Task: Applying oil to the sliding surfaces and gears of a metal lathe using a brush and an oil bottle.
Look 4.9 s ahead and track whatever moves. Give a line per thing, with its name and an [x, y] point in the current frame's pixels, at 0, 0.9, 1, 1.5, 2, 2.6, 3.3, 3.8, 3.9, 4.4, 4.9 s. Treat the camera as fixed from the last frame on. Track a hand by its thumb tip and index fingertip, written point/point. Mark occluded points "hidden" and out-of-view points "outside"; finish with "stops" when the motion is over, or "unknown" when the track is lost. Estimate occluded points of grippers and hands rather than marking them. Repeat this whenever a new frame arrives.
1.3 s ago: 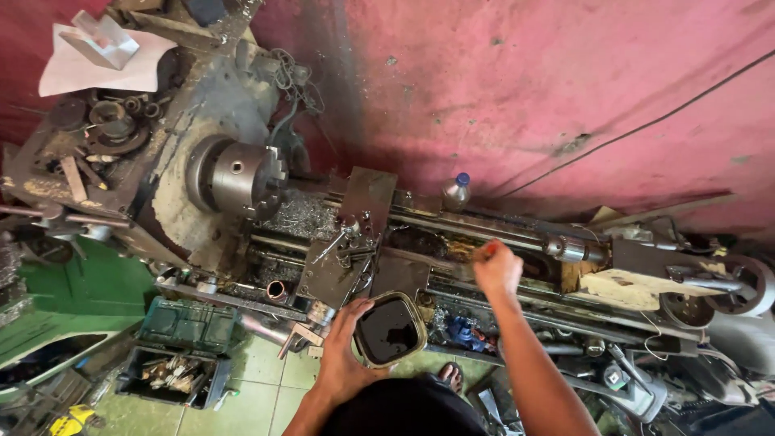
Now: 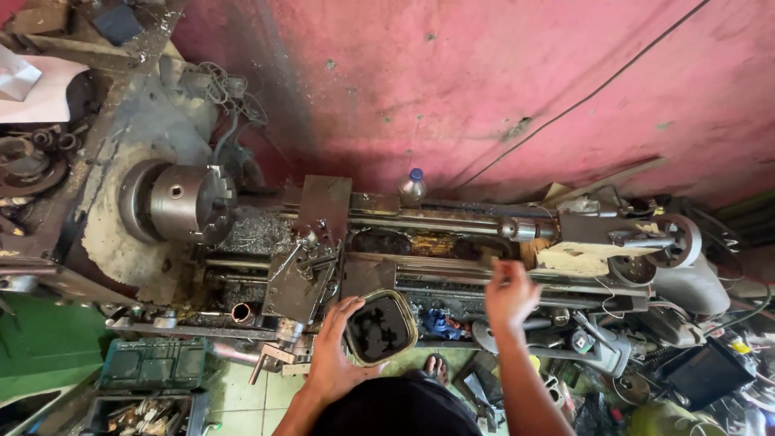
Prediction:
square container of dark oil: [380, 327] [397, 330] [395, 331] [387, 335] [386, 334] [386, 336] [395, 332] [402, 326] [397, 322] [385, 312] [380, 316]
small red-handled brush: [495, 269] [519, 281] [501, 282] [424, 271] [532, 292] [547, 301] [537, 292] [455, 286] [453, 285] [477, 277] [458, 262]
left hand: [388, 364]/[360, 301] [400, 367]/[380, 302] [399, 368]/[378, 303] [391, 374]/[368, 307] [392, 372]/[369, 306] [390, 371]/[370, 308] [400, 368]/[377, 304] [408, 361]/[383, 299] [406, 352]/[374, 298] [401, 336]/[364, 301] [396, 340]/[358, 306]
right hand: [500, 265]/[498, 267] [519, 279]/[519, 284] [498, 285]/[496, 283] [424, 272]/[423, 273] [544, 298]/[533, 294] [558, 305]/[544, 294] [544, 305]/[531, 292] [465, 305]/[450, 291] [466, 307]/[447, 291] [471, 291]/[456, 285] [448, 260]/[447, 264]

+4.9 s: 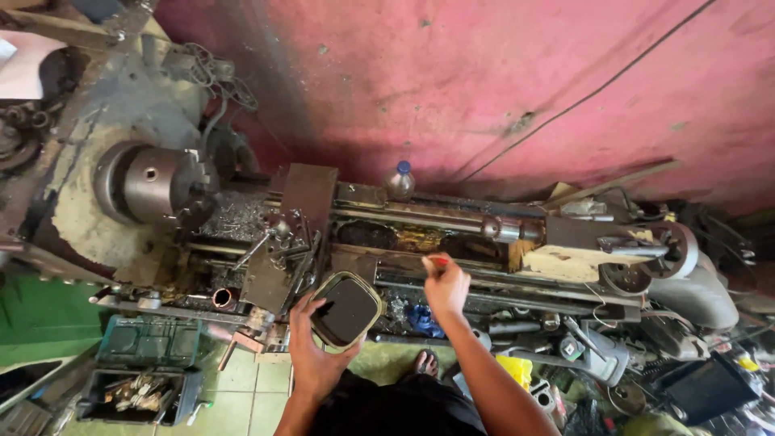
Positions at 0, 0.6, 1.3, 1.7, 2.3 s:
square container of dark oil: [345, 311] [341, 321] [334, 307] [324, 310] [330, 309]
small red-handled brush: [437, 260] [445, 252] [426, 283] [453, 291] [464, 292]
left hand: [360, 337]/[322, 300] [347, 351]/[321, 308] [341, 342]/[317, 298] stops
right hand: [426, 257]/[426, 261] [439, 251]/[438, 253] [415, 276]/[416, 279] [453, 288]/[448, 295] [473, 288]/[473, 293]

